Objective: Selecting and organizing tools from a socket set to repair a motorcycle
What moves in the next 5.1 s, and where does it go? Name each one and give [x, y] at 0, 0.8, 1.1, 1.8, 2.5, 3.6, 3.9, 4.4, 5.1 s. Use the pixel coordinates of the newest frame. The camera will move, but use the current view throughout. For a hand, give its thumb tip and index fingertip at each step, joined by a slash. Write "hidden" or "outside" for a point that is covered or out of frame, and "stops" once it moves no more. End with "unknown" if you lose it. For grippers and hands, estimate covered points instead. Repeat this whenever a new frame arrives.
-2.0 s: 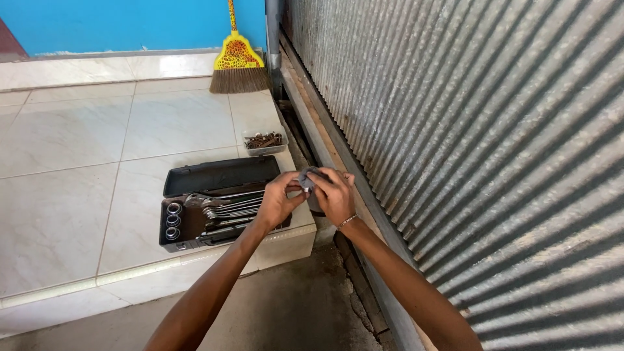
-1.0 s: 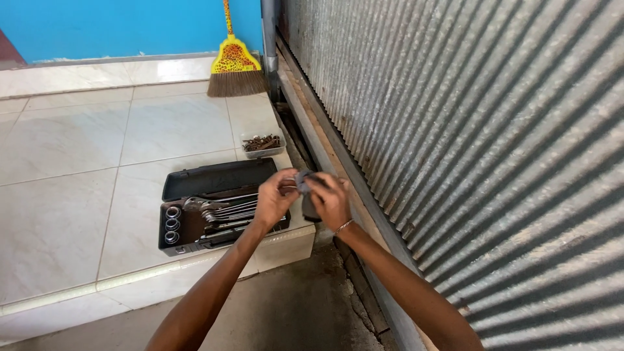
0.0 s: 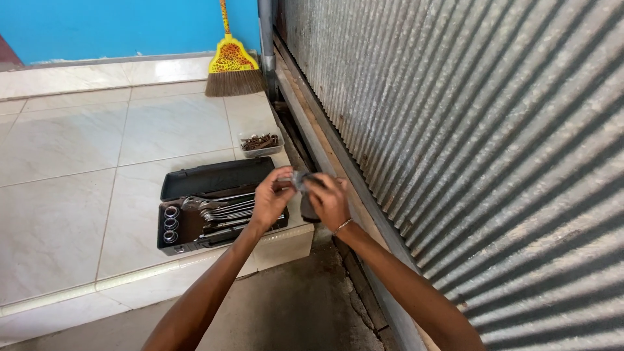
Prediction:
small chrome socket: [289, 182] [298, 192] [288, 188] [296, 191] [286, 185] [289, 187] [292, 184] [288, 181] [291, 188]
left hand: [297, 189]/[294, 169] [307, 203]/[307, 186] [295, 193]/[294, 176] [302, 197]/[302, 180] [296, 192]/[293, 176] [300, 196]/[298, 176] [302, 193]/[298, 174] [297, 189]/[294, 171] [304, 197]/[302, 177]

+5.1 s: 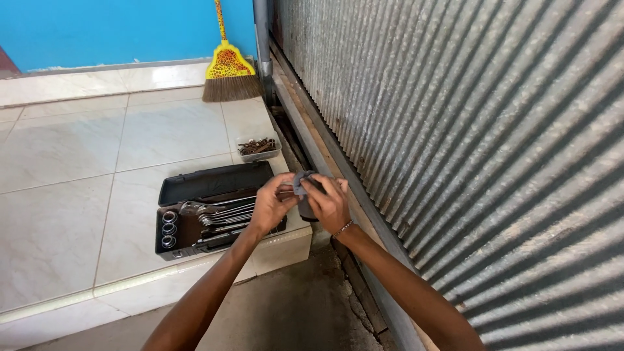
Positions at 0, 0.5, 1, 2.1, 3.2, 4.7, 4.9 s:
left hand: [300, 198]/[298, 178] [300, 198]/[298, 177] [298, 195]/[295, 177] [299, 197]/[298, 178] [293, 193]/[289, 178] [288, 181]/[285, 182] [287, 180]/[284, 181]

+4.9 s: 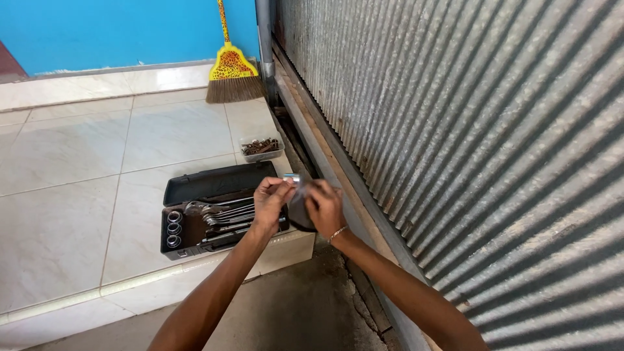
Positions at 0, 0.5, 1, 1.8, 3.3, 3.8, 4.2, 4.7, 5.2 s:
small chrome socket: [291, 179] [292, 192] [289, 193] [289, 197] [301, 191] [293, 195] [245, 187] [233, 190] [260, 189]
grey cleaning cloth: [301, 207] [310, 192] [303, 199] [302, 198] [312, 207] [300, 200] [297, 214] [284, 217] [284, 217]
left hand: [288, 182]/[286, 183] [300, 197]/[294, 178] [293, 200]/[296, 183] [297, 202]/[295, 185] [303, 201]/[300, 182] [296, 206]/[295, 188] [249, 195]/[243, 182] [236, 194]/[229, 186] [266, 194]/[259, 184]
right hand: [308, 200]/[303, 187] [318, 192]/[311, 177] [310, 200]/[301, 186] [309, 197]/[302, 182] [312, 201]/[310, 188] [308, 195]/[305, 182] [303, 206]/[306, 197] [301, 201]/[299, 195] [271, 193]/[269, 185]

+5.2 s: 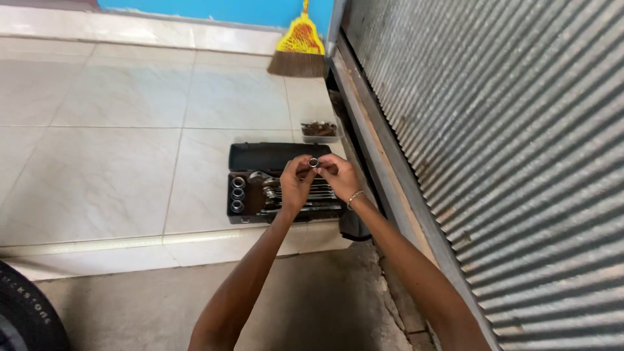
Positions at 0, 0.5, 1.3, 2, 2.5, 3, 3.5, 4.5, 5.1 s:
small chrome socket: [313, 163] [273, 173] [277, 163] [281, 155] stops
grey cleaning cloth: [353, 224] [353, 224] [353, 224] [358, 190] [356, 192] [386, 162] [392, 167] [384, 175] [378, 161]
left hand: [315, 168]/[310, 157] [276, 183]/[273, 169] [245, 192]/[249, 181] [342, 183]/[349, 178] [337, 189]/[344, 184] [356, 188]/[360, 172] [355, 170]/[356, 166] [371, 178]/[372, 163] [346, 170]/[336, 154]
right hand: [318, 169]/[318, 160] [282, 180]/[276, 175] [270, 186]/[266, 183] [357, 187]/[358, 186] [355, 194]/[352, 191] [385, 168]/[386, 165] [394, 166]/[392, 161] [371, 184]/[373, 178] [381, 167]/[384, 160]

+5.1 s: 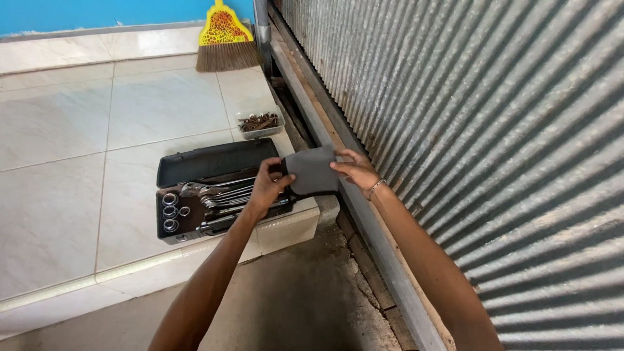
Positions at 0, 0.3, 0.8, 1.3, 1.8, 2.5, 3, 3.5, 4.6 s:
small chrome socket: [184, 211] [184, 211] [184, 211] [184, 211] [184, 211] [184, 211] [165, 207] [152, 204] hidden
grey cleaning cloth: [312, 171] [310, 174] [318, 191] [310, 175] [294, 201] [294, 202] [286, 182] stops
left hand: [293, 177]/[280, 161] [296, 183]/[295, 162] [317, 197]/[316, 179] [304, 177]/[298, 165] [287, 186]/[285, 174] [284, 193]/[284, 187] [167, 205]/[166, 188] [164, 208]/[154, 196] [161, 219]/[157, 213]
right hand: [328, 165]/[331, 155] [326, 180]/[325, 164] [322, 183]/[316, 167] [312, 193]/[316, 163] [296, 209]/[302, 199] [292, 200]/[294, 190] [199, 198]/[197, 196] [185, 207]/[177, 198] [172, 202]/[163, 199]

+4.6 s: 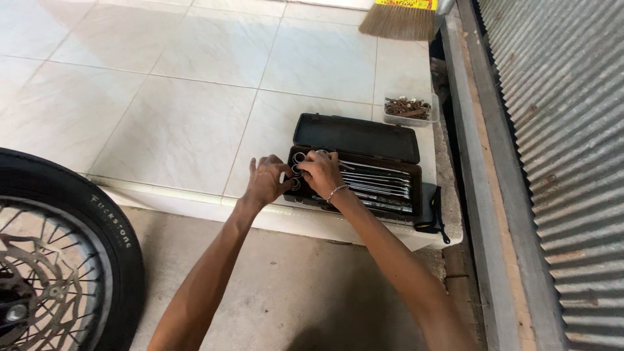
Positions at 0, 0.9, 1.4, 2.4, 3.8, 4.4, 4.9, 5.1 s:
left hand: [291, 185]/[290, 178] [292, 192]/[291, 180] [299, 185]/[292, 172] [319, 164]/[316, 146] outside unknown
right hand: [305, 174]/[300, 168] [312, 182]/[311, 178] [315, 179]/[317, 177] [356, 164]/[357, 160] outside outside outside unknown

